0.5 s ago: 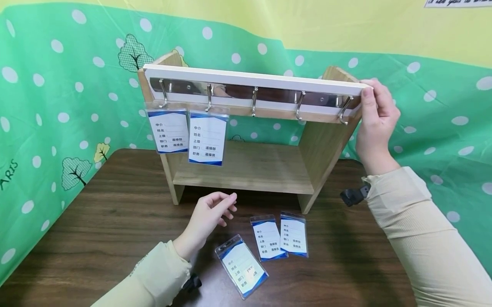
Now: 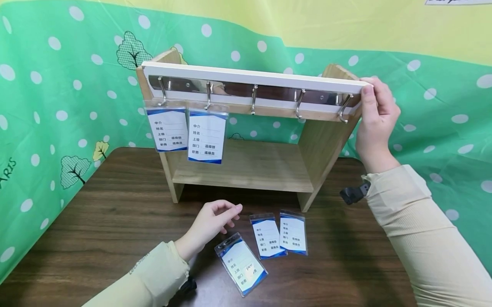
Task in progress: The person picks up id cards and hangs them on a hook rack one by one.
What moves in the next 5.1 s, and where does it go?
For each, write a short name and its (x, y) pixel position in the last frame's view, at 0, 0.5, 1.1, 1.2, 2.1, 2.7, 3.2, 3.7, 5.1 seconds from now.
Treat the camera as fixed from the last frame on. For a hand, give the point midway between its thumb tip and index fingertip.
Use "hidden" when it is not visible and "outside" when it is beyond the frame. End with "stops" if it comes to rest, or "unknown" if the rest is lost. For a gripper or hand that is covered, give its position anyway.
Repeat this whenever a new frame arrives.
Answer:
blue and white ID card in clear sleeve: (241, 264) (241, 264) (242, 265) (242, 265) (243, 270) (242, 264) (246, 251) (251, 229) (245, 157)
left hand: (247, 212) (248, 230) (243, 242) (243, 244) (236, 256) (238, 245) (253, 226) (262, 202) (254, 127)

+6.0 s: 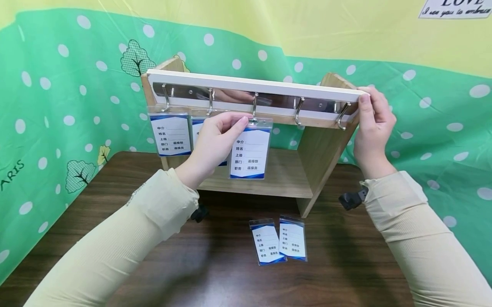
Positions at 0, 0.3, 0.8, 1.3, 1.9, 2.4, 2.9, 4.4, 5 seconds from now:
blue and white ID card in clear sleeve: (251, 149) (251, 149) (247, 148) (249, 149) (261, 148) (260, 145) (252, 145) stops
left hand: (257, 117) (259, 116) (262, 116) (262, 116) (260, 116) (258, 114) (251, 121) (254, 178) (259, 196)

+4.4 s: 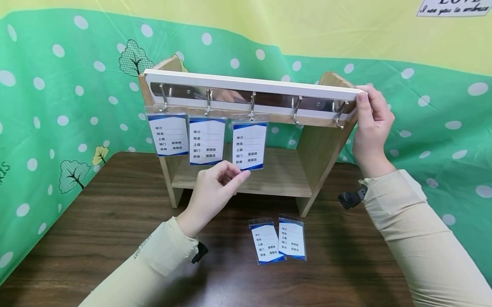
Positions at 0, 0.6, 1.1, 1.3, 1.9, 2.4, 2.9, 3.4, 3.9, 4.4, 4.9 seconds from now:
blue and white ID card in clear sleeve: (267, 241) (267, 241) (267, 241) (267, 241) (267, 241) (267, 241) (266, 241) (267, 241) (268, 244) (267, 233) (272, 218)
left hand: (253, 177) (258, 195) (263, 205) (264, 208) (265, 217) (267, 223) (265, 225) (266, 228) (266, 235) (269, 222) (279, 199)

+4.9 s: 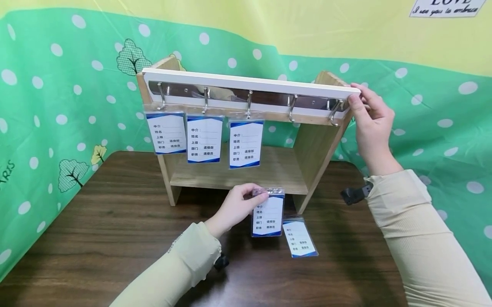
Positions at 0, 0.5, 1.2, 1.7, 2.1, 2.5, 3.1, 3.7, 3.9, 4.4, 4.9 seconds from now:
blue and white ID card in clear sleeve: (268, 213) (272, 191) (279, 165) (283, 149) (286, 148) (286, 145) (286, 147) (285, 143) stops
left hand: (276, 196) (285, 170) (290, 144) (294, 124) (297, 121) (299, 118) (300, 116) (296, 113) (294, 114) (286, 131) (286, 162)

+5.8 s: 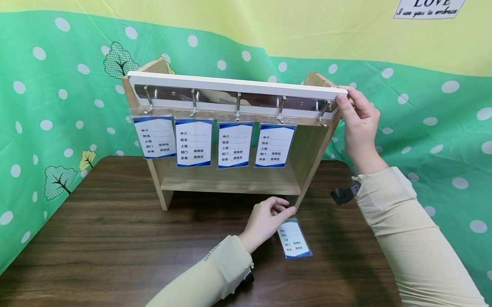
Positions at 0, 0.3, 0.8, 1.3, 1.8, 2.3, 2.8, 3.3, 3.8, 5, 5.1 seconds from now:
blue and white ID card in clear sleeve: (293, 238) (293, 238) (293, 238) (294, 238) (293, 239) (294, 249) (294, 251) (295, 247) (297, 233) (308, 209) (309, 209)
left hand: (300, 208) (302, 212) (302, 218) (298, 228) (294, 233) (294, 237) (293, 242) (295, 236) (304, 219) (319, 192) (320, 191)

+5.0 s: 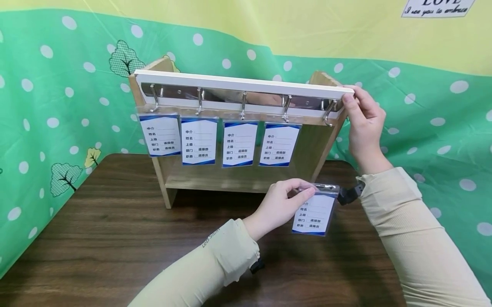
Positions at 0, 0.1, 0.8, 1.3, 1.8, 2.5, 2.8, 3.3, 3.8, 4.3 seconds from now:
blue and white ID card in clear sleeve: (314, 210) (315, 209) (316, 193) (316, 174) (320, 156) (322, 150) (321, 151) (324, 146) (327, 146) (323, 146)
left hand: (324, 192) (325, 191) (326, 175) (324, 154) (333, 135) (336, 124) (337, 123) (331, 122) (330, 126) (319, 147)

